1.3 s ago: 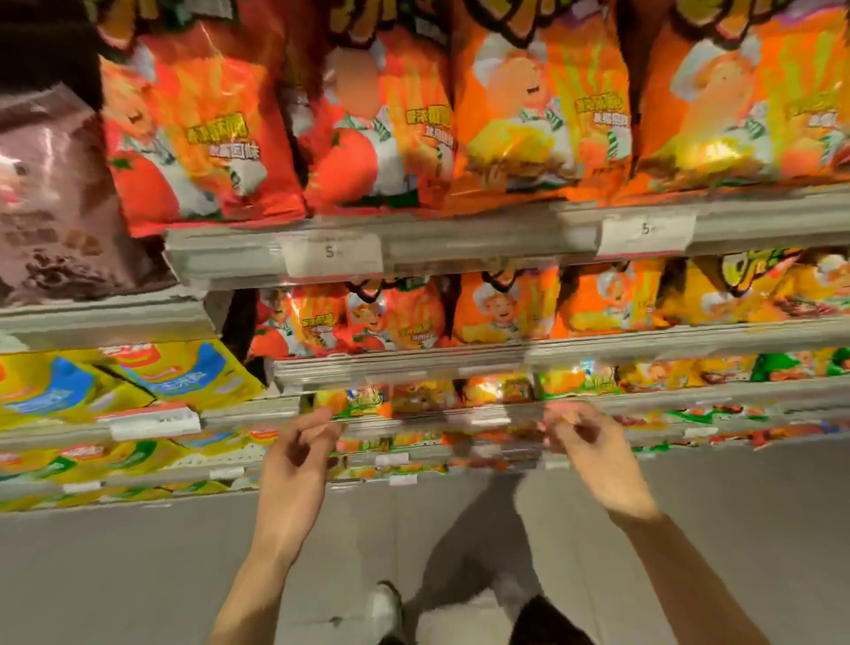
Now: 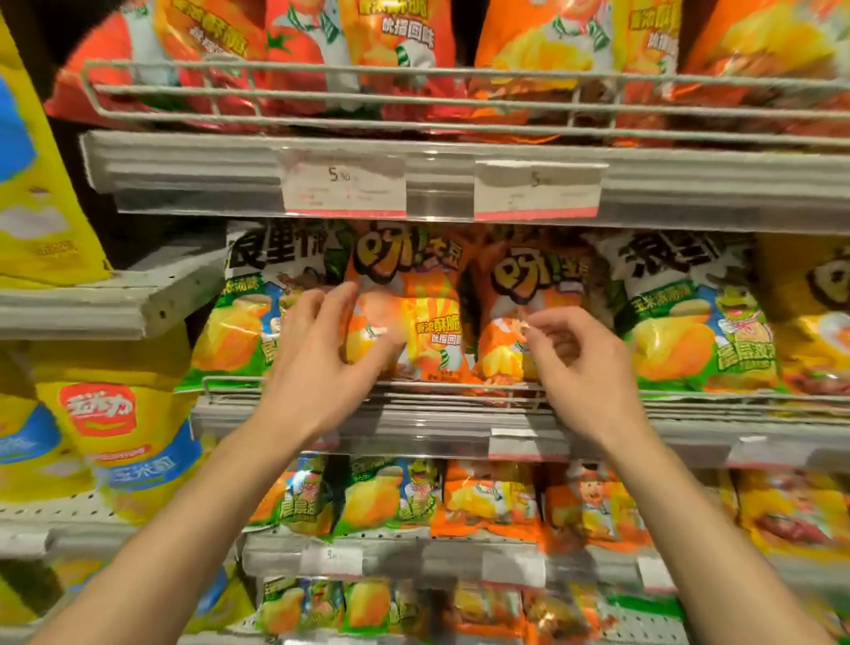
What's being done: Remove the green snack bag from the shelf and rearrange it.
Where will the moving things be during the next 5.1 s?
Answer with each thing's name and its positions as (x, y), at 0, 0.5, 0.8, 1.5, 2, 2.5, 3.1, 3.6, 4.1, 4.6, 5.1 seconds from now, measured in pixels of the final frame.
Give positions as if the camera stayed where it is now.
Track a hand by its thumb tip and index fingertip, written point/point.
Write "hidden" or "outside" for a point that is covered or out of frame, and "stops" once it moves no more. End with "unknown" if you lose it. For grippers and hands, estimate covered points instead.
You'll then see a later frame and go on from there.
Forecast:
green and white snack bag: (688, 317) (688, 317) (694, 317) (689, 287) (658, 334) (574, 380) (323, 360) (281, 354) (396, 328) (419, 320) (423, 322)
orange potato snack bag: (409, 303) (409, 303) (409, 303) (409, 303) (409, 303) (409, 303) (409, 303) (410, 301) (615, 303) (683, 320) (670, 320)
left hand: (397, 336)/(354, 287) (403, 336)/(354, 284) (402, 338)/(353, 285) (405, 341)/(356, 289) (430, 356)/(409, 318) (562, 406)/(502, 353) (277, 384)/(249, 340) (235, 362)/(206, 344) (363, 321)/(319, 302) (387, 311)/(333, 296) (416, 339)/(363, 308)
right hand: (528, 330)/(525, 327) (526, 359)/(519, 355) (651, 328)/(655, 309) (730, 277)/(768, 278) (716, 337)/(737, 346) (637, 394)/(607, 384) (452, 332)/(461, 329) (438, 301)/(457, 306) (686, 302)/(673, 310) (668, 342)/(711, 297) (666, 364)/(707, 318)

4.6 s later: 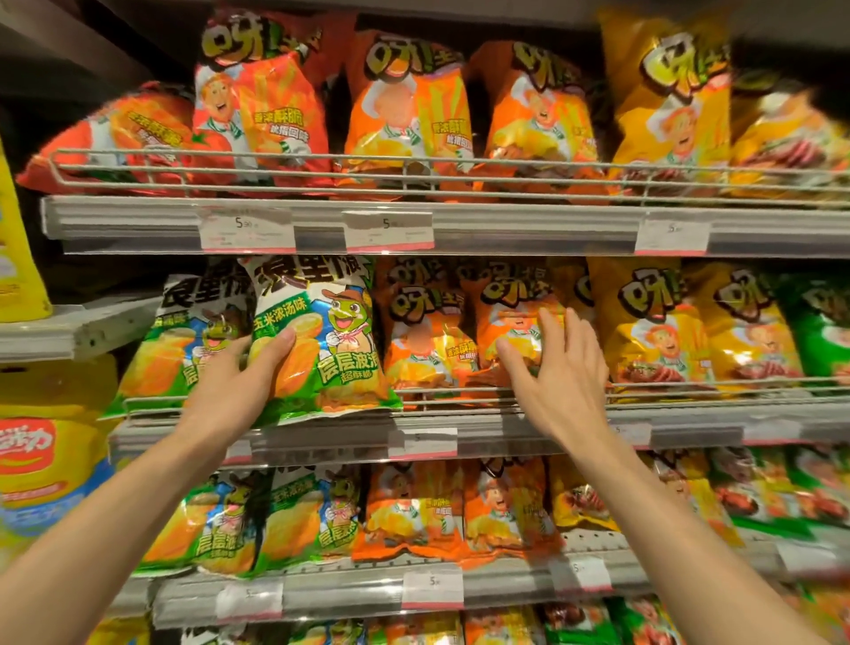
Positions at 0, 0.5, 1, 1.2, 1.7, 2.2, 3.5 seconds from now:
left hand: (284, 325)/(250, 326) (305, 343)/(275, 334) (301, 331)/(257, 312) (301, 335)/(274, 343) (279, 319)/(267, 315) (266, 320)/(251, 313) (324, 353)/(304, 316)
right hand: (508, 341)/(546, 311) (519, 364)/(552, 330) (423, 364)/(440, 329) (424, 366)/(440, 331) (429, 354)/(460, 321) (404, 354)/(461, 314) (417, 352)/(444, 330)

